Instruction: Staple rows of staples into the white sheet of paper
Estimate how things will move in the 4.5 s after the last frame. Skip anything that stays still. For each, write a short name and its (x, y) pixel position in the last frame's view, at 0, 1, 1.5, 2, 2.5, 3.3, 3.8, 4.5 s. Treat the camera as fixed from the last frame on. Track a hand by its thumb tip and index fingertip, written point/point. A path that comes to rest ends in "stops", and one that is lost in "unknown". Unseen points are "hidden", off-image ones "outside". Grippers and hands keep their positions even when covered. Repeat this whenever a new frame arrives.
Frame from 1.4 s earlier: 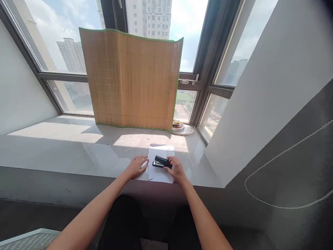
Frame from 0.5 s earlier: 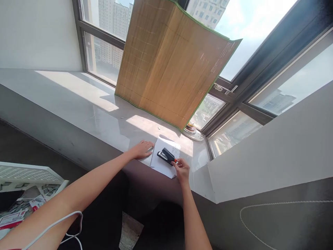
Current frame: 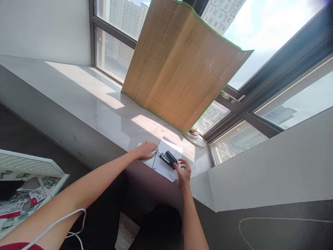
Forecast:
black stapler with orange button: (169, 159) (147, 148) (153, 149) (169, 159) (172, 160) stops
short strip of staples: hidden hidden (143, 142) (146, 152) hidden hidden hidden (194, 147)
left hand: (156, 154)/(158, 149) (137, 134)/(148, 136) (139, 135)/(148, 136) (150, 139)/(152, 140) (157, 150)/(159, 147) (157, 149)/(152, 154) (157, 150)/(151, 154) (159, 131)/(160, 131)
right hand: (175, 162)/(178, 160) (146, 157)/(140, 155) (155, 156)/(149, 153) (172, 160)/(173, 157) (151, 151)/(146, 146) (198, 151)/(197, 150) unknown

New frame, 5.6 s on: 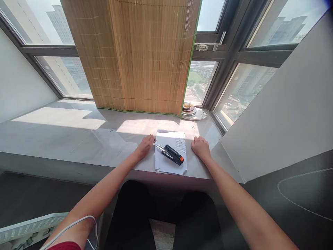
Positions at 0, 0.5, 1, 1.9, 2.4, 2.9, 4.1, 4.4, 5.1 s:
black stapler with orange button: (173, 155) (173, 155) (173, 155) (168, 152) (171, 150) (199, 153) (195, 135) (194, 137) (189, 136)
white sheet of paper: (171, 151) (171, 151) (171, 151) (171, 151) (171, 151) (171, 151) (174, 142) (175, 146) (177, 146)
left hand: (151, 140)/(155, 141) (158, 145)/(161, 147) (158, 146)/(160, 148) (159, 156)/(163, 145) unknown
right hand: (194, 140)/(194, 143) (194, 141)/(194, 144) (194, 141)/(194, 143) (166, 150)/(165, 150) (170, 150)/(169, 144) (200, 151)/(199, 146) (195, 134)/(192, 130) (192, 138)/(189, 133) (189, 136)/(184, 131)

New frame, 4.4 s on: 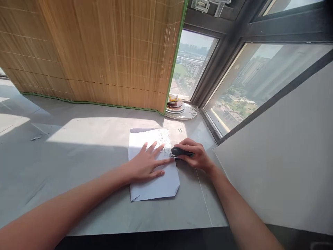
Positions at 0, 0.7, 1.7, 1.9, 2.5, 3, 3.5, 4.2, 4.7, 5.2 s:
black stapler with orange button: (181, 152) (174, 150) (172, 152) (171, 153) (171, 154) (176, 151) (186, 139) (152, 152) (170, 158) (115, 157)
white sheet of paper: (153, 165) (155, 165) (155, 165) (155, 165) (155, 165) (155, 165) (156, 166) (156, 176) (172, 181) (112, 182)
left hand: (164, 172)/(172, 160) (170, 176)/(174, 162) (171, 177)/(175, 160) (170, 177)/(176, 162) (170, 177)/(176, 162) (170, 177)/(176, 162) (164, 168)/(168, 157) (140, 128)/(144, 132) (141, 128)/(142, 133) (129, 122)/(120, 132)
right hand: (179, 154)/(175, 146) (175, 151)/(167, 145) (174, 153)/(165, 147) (174, 152)/(164, 147) (173, 154)/(162, 148) (176, 151)/(167, 146) (181, 140)/(183, 137) (156, 159)/(157, 155) (176, 168)/(172, 161) (174, 142)/(178, 132)

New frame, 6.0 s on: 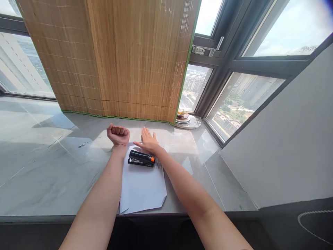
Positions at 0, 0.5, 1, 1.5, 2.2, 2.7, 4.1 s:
black stapler with orange button: (142, 158) (142, 158) (142, 158) (143, 160) (156, 155) (169, 151) (173, 150)
white sheet of paper: (143, 179) (143, 179) (143, 179) (143, 179) (155, 170) (169, 166) (171, 167)
left hand: (111, 123)/(114, 134) (124, 122)/(123, 133) (130, 123)/(126, 133) (130, 123)/(126, 133) (129, 121)/(127, 133) (163, 140)/(151, 143) (160, 144)/(160, 145)
right hand: (136, 139)/(140, 131) (182, 136)/(191, 143) (149, 166)/(145, 147) (150, 167)/(149, 164) (163, 162)/(165, 158) (173, 157)/(174, 153) (176, 145)/(171, 142)

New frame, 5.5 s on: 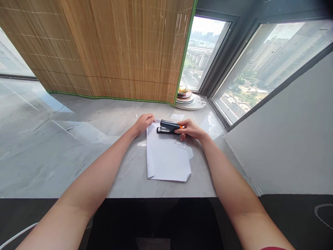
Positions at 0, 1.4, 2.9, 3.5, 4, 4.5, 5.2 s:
black stapler with orange button: (170, 128) (169, 127) (164, 135) (161, 135) (161, 135) (161, 135) (166, 136)
short strip of staples: hidden hidden (148, 123) (150, 122) (151, 123) (196, 118) (195, 118)
left hand: (154, 119)/(154, 123) (149, 106)/(149, 118) (143, 102)/(153, 109) (142, 101)/(155, 108) (143, 100)/(156, 107) (138, 110)/(140, 110) (135, 117)/(139, 115)
right hand: (175, 132)/(171, 129) (179, 117)/(173, 117) (165, 140)/(163, 134) (155, 127)/(150, 127) (154, 128)/(150, 129) (197, 120)/(195, 120) (164, 142)/(159, 133)

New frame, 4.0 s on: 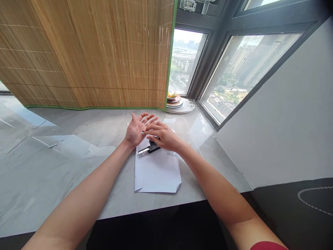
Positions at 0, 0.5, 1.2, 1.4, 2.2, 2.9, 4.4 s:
black stapler with orange button: (153, 146) (153, 146) (159, 144) (160, 142) (168, 132) stops
short strip of staples: (143, 132) (187, 121) stops
short strip of staples: hidden hidden hidden (128, 122) (143, 122) (149, 128) hidden
left hand: (134, 110)/(147, 115) (129, 119)/(131, 119) (127, 126)/(131, 123) (129, 125)/(131, 124) (146, 126)/(146, 123) (149, 129)/(154, 126) (157, 135)/(157, 133)
right hand: (147, 136)/(143, 138) (189, 124)/(187, 123) (159, 149)/(153, 140) (159, 145)/(154, 138) (165, 136)/(163, 129) stops

